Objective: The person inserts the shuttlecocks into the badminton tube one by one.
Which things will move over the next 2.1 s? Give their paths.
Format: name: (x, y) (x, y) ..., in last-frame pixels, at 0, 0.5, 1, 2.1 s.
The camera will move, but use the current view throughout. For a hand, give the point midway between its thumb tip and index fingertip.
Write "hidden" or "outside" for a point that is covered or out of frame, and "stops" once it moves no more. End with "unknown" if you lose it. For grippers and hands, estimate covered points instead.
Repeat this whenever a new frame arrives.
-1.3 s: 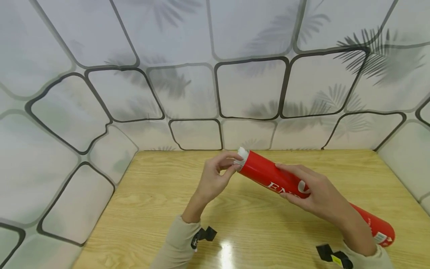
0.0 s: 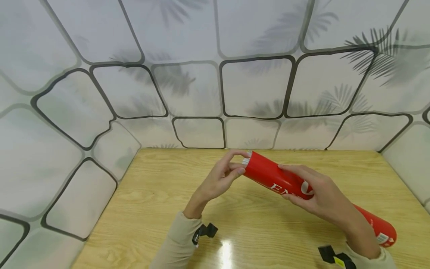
red badminton tube: (307, 191) (303, 191) (298, 192) (294, 204)
left hand: (247, 163) (243, 162) (238, 162) (194, 153)
right hand: (282, 182) (278, 182) (272, 182) (255, 184)

